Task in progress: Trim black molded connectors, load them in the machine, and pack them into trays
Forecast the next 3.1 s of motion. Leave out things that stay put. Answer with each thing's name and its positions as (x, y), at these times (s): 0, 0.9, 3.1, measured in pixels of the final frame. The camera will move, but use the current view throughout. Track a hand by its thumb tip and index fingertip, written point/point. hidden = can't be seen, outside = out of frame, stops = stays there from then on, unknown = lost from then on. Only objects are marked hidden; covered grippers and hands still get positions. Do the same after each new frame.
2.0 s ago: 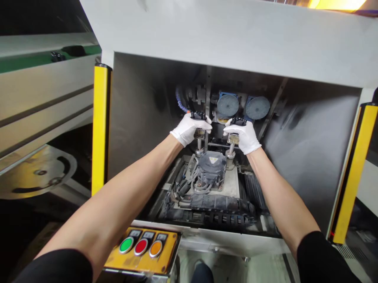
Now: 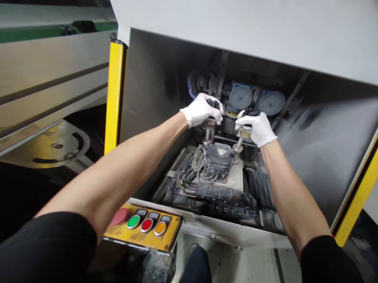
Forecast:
black molded connector: (213, 104) (197, 235) hidden
left hand: (223, 119)/(222, 113) outside/(200, 266) unknown
right hand: (238, 121)/(240, 119) (223, 265)/(220, 269) outside

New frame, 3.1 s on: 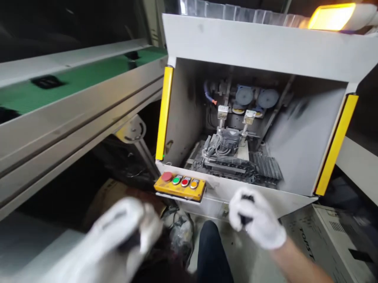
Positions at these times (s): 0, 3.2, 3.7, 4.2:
right hand: (227, 209)/(234, 217) outside/(133, 274) unknown

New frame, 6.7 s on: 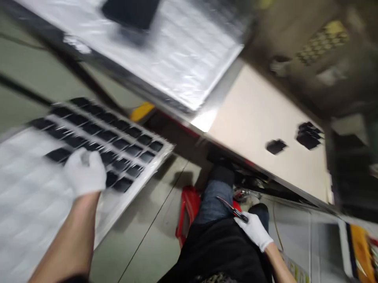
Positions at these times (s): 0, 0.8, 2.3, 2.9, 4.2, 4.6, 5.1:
black molded connector: (276, 146) (265, 186) hidden (54, 165) hidden hidden hidden
black air blow gun: (237, 214) (257, 225) (234, 207) (235, 207) (283, 222) (315, 224) hidden
right hand: (237, 218)/(237, 221) (255, 228)/(252, 230) (230, 214)/(233, 216) (228, 211)/(231, 211) (285, 221)/(285, 219) (312, 211)/(310, 213) (299, 223)/(293, 219)

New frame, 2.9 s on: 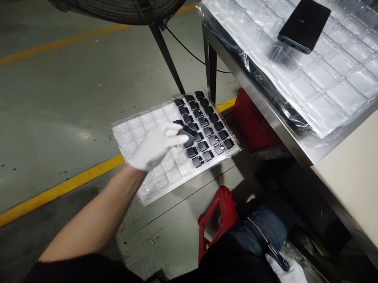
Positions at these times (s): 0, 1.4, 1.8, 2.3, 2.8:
black air blow gun: (276, 256) outside outside hidden hidden
left hand: (191, 135)/(186, 128) (257, 215)/(257, 200) outside/(357, 279) outside outside
right hand: (266, 254)/(266, 256) outside outside outside outside

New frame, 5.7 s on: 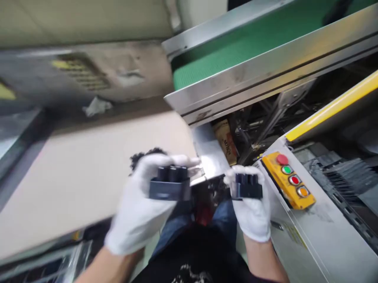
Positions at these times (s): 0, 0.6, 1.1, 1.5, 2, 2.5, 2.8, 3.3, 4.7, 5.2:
black molded connector: (169, 183) (80, 274) (118, 235) outside (59, 279) (63, 278) (71, 268) (86, 254) outside outside
black molded connector: (247, 186) (112, 261) (113, 245) outside outside outside (64, 272) (81, 256) outside outside
left hand: (175, 195)/(171, 166) (88, 277)/(84, 247) (112, 255)/(127, 209) outside/(17, 271) (78, 282)/(44, 252) (78, 280)/(54, 246) (71, 282)/(78, 235) (87, 258)/(85, 226) (79, 279)/(81, 269) (71, 282)/(72, 273)
right hand: (238, 192)/(241, 177) (109, 267)/(107, 238) (118, 252)/(118, 216) outside/(78, 245) (75, 280)/(73, 244) (78, 274)/(74, 244) (74, 272)/(93, 232) (104, 249)/(94, 229) outside outside

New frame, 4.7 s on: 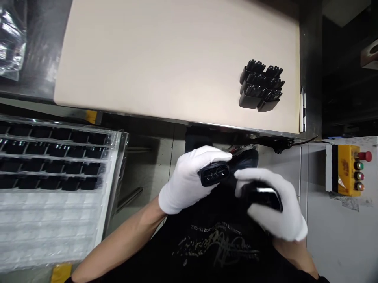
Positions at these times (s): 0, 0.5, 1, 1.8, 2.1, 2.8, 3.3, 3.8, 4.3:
black molded connector: (214, 174) (212, 173) (206, 162) (203, 154) (209, 152) (205, 171) (202, 174) (207, 173) (215, 180)
black molded connector: (263, 197) (240, 206) (253, 201) (277, 59) stops
slim metal trimming knife: (303, 110) (303, 110) (303, 110) (303, 110) (303, 110) (313, 101) (213, 181) (211, 175) (220, 187)
left hand: (223, 168)/(233, 162) (224, 168)/(229, 162) (221, 162)/(227, 154) (222, 172)/(221, 150) (225, 172)/(227, 149) (229, 191)/(220, 164) (219, 179)/(208, 166) (211, 170)/(211, 163) (210, 186)/(211, 179)
right hand: (239, 201)/(231, 176) (215, 222)/(211, 193) (237, 229)/(241, 200) (292, 69)/(281, 65) (303, 92)/(308, 96) (314, 89)/(310, 94) (221, 180)/(236, 182) (210, 178)/(226, 187) (208, 184)/(225, 191)

